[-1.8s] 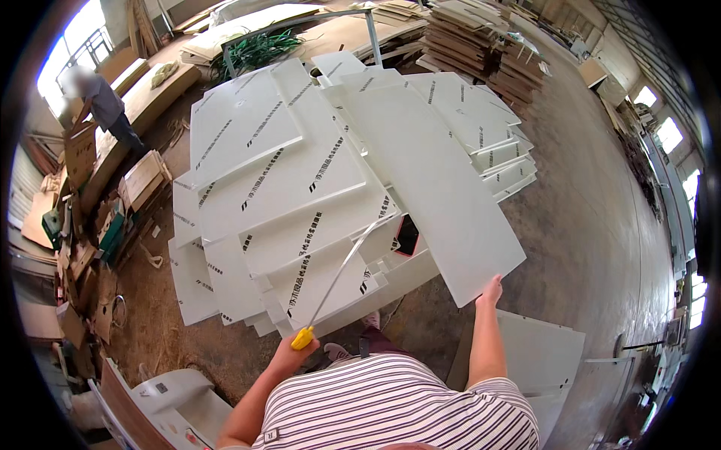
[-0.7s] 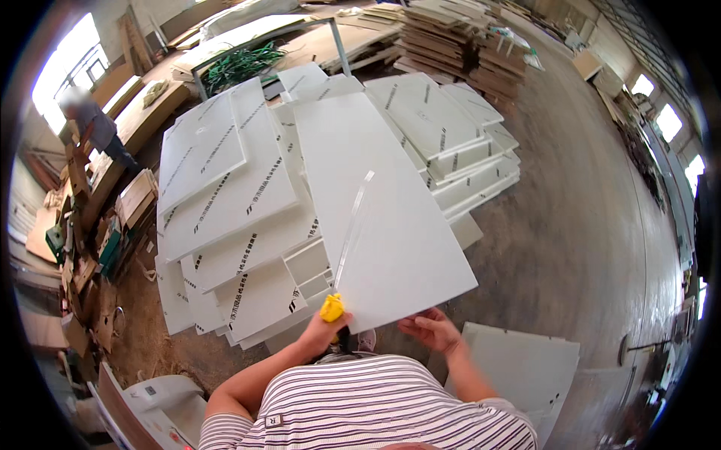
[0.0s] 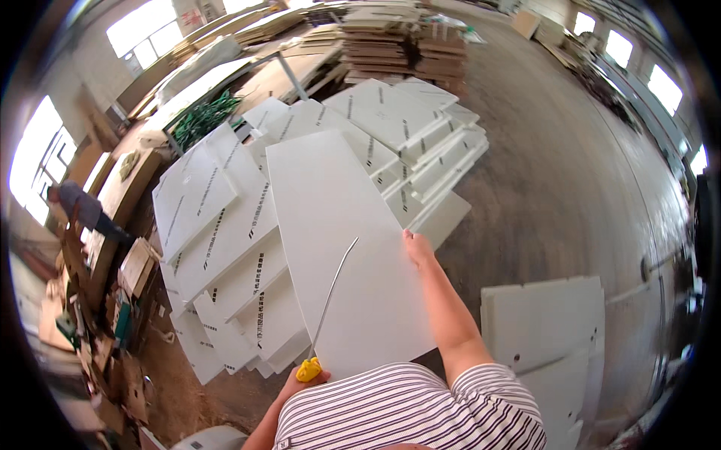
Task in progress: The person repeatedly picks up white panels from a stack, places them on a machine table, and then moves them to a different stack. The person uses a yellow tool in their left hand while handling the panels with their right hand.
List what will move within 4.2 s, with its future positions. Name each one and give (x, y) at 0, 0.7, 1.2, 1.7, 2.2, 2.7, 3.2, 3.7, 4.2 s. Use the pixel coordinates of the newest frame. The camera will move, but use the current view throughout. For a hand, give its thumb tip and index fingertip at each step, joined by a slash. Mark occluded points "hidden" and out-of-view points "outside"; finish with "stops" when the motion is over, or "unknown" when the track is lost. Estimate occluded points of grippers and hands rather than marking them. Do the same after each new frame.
yellow air blow gun: (309, 368) (354, 391) outside outside outside outside (306, 427) (248, 436) (245, 415)
long narrow white panel: (340, 247) (462, 349) outside outside outside outside outside hidden hidden
left hand: (325, 373)/(320, 377) (363, 403)/(364, 393) outside outside outside outside (319, 429)/(319, 438) (261, 434)/(265, 438) (251, 408)/(259, 410)
right hand: (404, 231)/(405, 243) (505, 387)/(498, 392) outside outside outside outside (478, 394)/(476, 394) (359, 344)/(365, 347) (295, 229)/(296, 219)

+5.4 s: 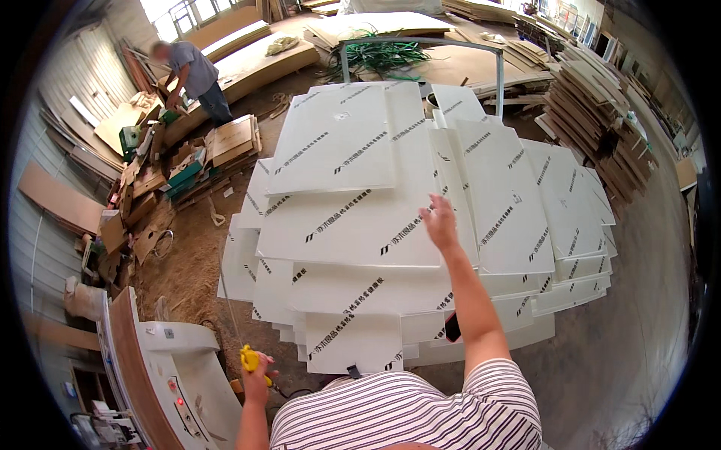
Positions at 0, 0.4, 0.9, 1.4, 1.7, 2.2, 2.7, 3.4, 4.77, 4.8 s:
yellow air blow gun: (249, 358) (216, 233) (258, 193) (242, 314) (244, 340) (236, 295) (294, 324) (227, 412) outside outside
small white panel: (336, 137) (336, 137) (332, 153) (329, 231) (327, 252) (328, 208) (395, 256) (271, 347) (159, 408) (158, 407)
left hand: (262, 355)/(262, 355) (230, 234)/(231, 236) (265, 201)/(263, 203) (257, 326)/(255, 324) (256, 343)/(253, 338) (257, 302)/(262, 279) (302, 322)/(305, 327) (241, 412)/(240, 404) outside (217, 449)/outside
right hand: (426, 209)/(434, 196) (373, 199)/(385, 178) (377, 207)/(386, 193) (403, 280)/(410, 276) (409, 282)/(416, 292) (373, 260)/(361, 245) (464, 302)/(456, 293) (352, 355)/(345, 353) (181, 397)/(188, 401) (181, 397)/(187, 401)

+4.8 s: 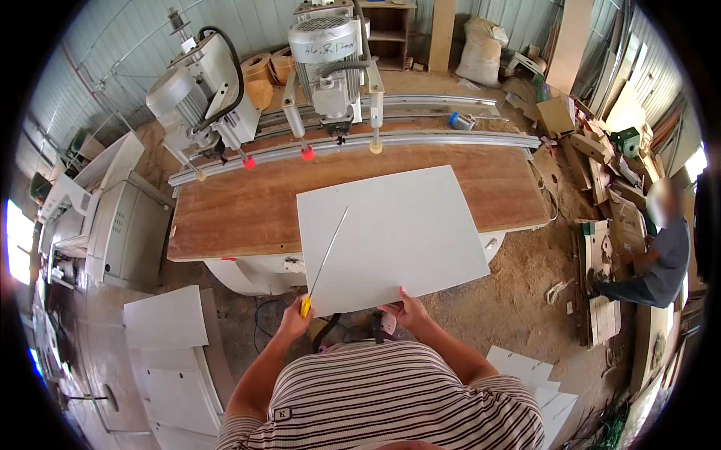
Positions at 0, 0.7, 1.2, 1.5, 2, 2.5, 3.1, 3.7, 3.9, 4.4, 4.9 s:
yellow air blow gun: (305, 305) (285, 342) (279, 336) (281, 331) (290, 331) (302, 323) (294, 326) (278, 350) (271, 349) stops
small white panel: (390, 238) (387, 200) (387, 200) (387, 201) (387, 199) (391, 199) (379, 201) (306, 207) (304, 207) stops
left hand: (314, 312)/(307, 297) (296, 344)/(293, 339) (290, 338)/(290, 338) (292, 333)/(291, 334) (303, 335)/(302, 337) (316, 324)/(316, 325) (308, 328)/(308, 327) (287, 352)/(286, 347) (282, 354)/(281, 348) (272, 346)/(271, 350) (278, 346)/(277, 351)
right hand: (401, 286)/(391, 287) (396, 236)/(386, 242) (395, 233)/(388, 239) (393, 236)/(385, 244) (432, 237)/(426, 242) (442, 236)/(436, 240) (430, 242)/(426, 243) (346, 247)/(344, 250) (343, 245)/(341, 248) (342, 243)/(341, 248) (345, 248)/(343, 257)

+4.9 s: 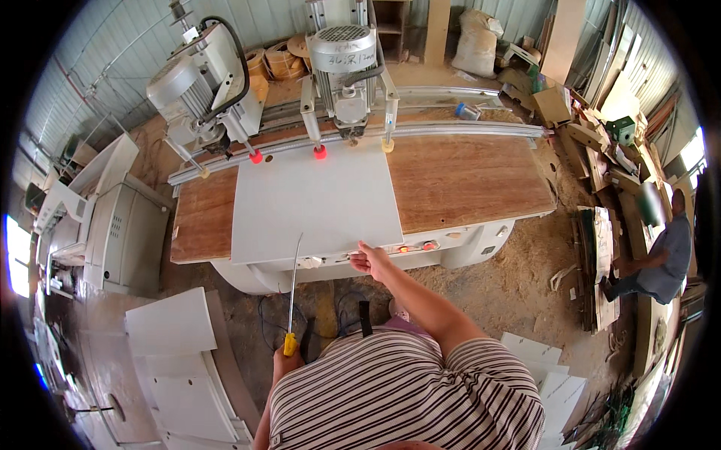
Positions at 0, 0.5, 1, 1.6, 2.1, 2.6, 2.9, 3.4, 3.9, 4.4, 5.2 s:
yellow air blow gun: (290, 343) (296, 349) (325, 349) (342, 282) (295, 335) (245, 387) (240, 434) outside outside (212, 409) (308, 407)
small white panel: (315, 202) (317, 201) (314, 204) (312, 214) (299, 253) (247, 295) (214, 352) (212, 400) (199, 395) (199, 395) hidden
left hand: (298, 345)/(296, 351) (307, 353)/(306, 359) (331, 355)/(329, 350) (352, 277)/(350, 278) (306, 330)/(306, 330) (251, 382)/(254, 377) (239, 426)/(240, 422) outside/(231, 448) (233, 446)/(236, 446) (217, 407)/(222, 411) (313, 418)/(310, 411)
right hand: (361, 241)/(359, 250) (395, 251)/(392, 254) (400, 242)/(396, 243) (385, 269)/(383, 273) (385, 246)/(377, 244) (307, 293)/(298, 283) (233, 329)/(231, 328) (197, 388)/(197, 388) (207, 392)/(211, 391) (269, 363)/(271, 363) (370, 422)/(367, 418)

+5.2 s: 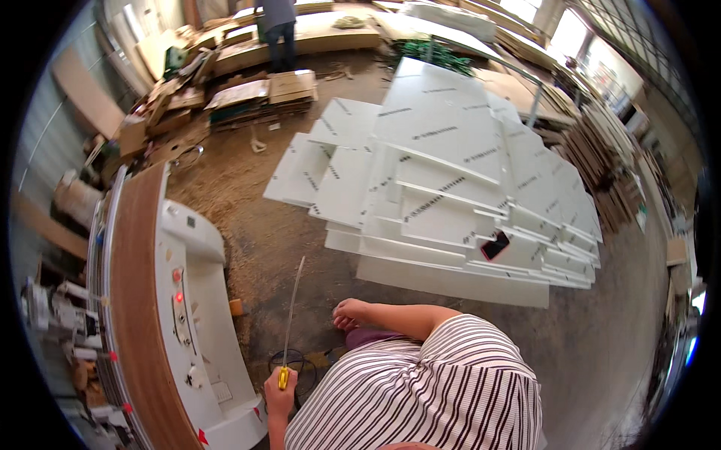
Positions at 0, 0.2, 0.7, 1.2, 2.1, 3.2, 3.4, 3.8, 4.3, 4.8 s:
yellow air blow gun: (283, 378) (310, 348) (343, 235) (343, 148) (284, 203) (337, 200) (346, 206) (268, 223) (223, 269) (215, 409)
large white panel: (437, 118) (437, 118) (437, 118) (444, 119) (421, 151) (459, 178) (434, 175) (385, 192) (340, 199) (221, 242)
left hand: (296, 373)/(293, 376) (326, 345)/(317, 348) (354, 234)/(352, 238) (353, 148)/(350, 151) (292, 198)/(291, 201) (353, 198)/(348, 207) (357, 202)/(353, 208) (283, 226)/(281, 222) (239, 268)/(233, 266) (219, 393)/(208, 396)
right hand: (334, 314)/(333, 317) (364, 287)/(362, 292) (486, 190)/(497, 183) (487, 187)/(498, 181) (466, 235)/(478, 223) (502, 251)/(493, 250) (445, 250)/(434, 250) (428, 251)/(417, 251) (458, 218)/(443, 220) (332, 184)/(323, 193)

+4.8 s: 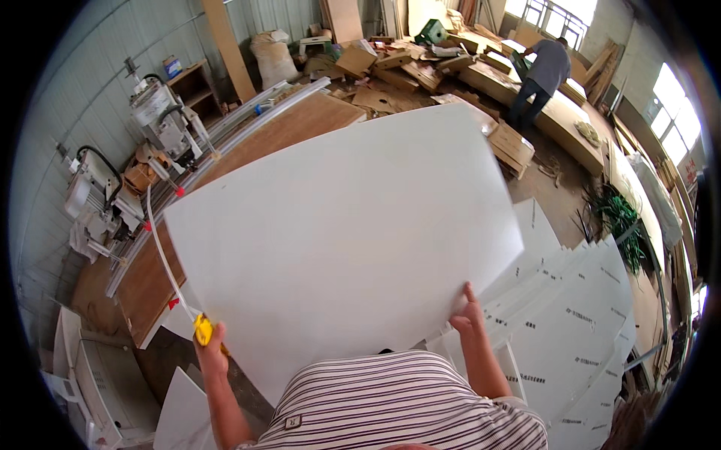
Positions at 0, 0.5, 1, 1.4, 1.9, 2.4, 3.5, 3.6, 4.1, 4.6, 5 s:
yellow air blow gun: (203, 328) (160, 328) (210, 293) (220, 271) (241, 300) (240, 308) (245, 301) (237, 301) (247, 288) (256, 275) (255, 310)
large white panel: (344, 242) (250, 224) (268, 194) (274, 179) (275, 179) (276, 179) (278, 190) (279, 191) (278, 197) (252, 214) (203, 244)
left hand: (218, 326)/(209, 315) (172, 321)/(166, 320) (218, 289)/(216, 289) (227, 268)/(221, 266) (247, 293)/(247, 296) (247, 301)/(246, 304) (254, 294)/(257, 295) (248, 291)/(251, 292) (252, 280)/(256, 283) (265, 267)/(268, 272) (263, 304)/(262, 304)
right hand: (467, 284)/(454, 282) (360, 225)/(355, 232) (340, 198)/(337, 204) (319, 196)/(316, 203) (314, 190)/(313, 195) (312, 187)/(313, 193) (370, 144)/(386, 136) (371, 143)/(387, 134) (374, 139)/(383, 145) (345, 164)/(352, 171) (287, 207)/(295, 213)

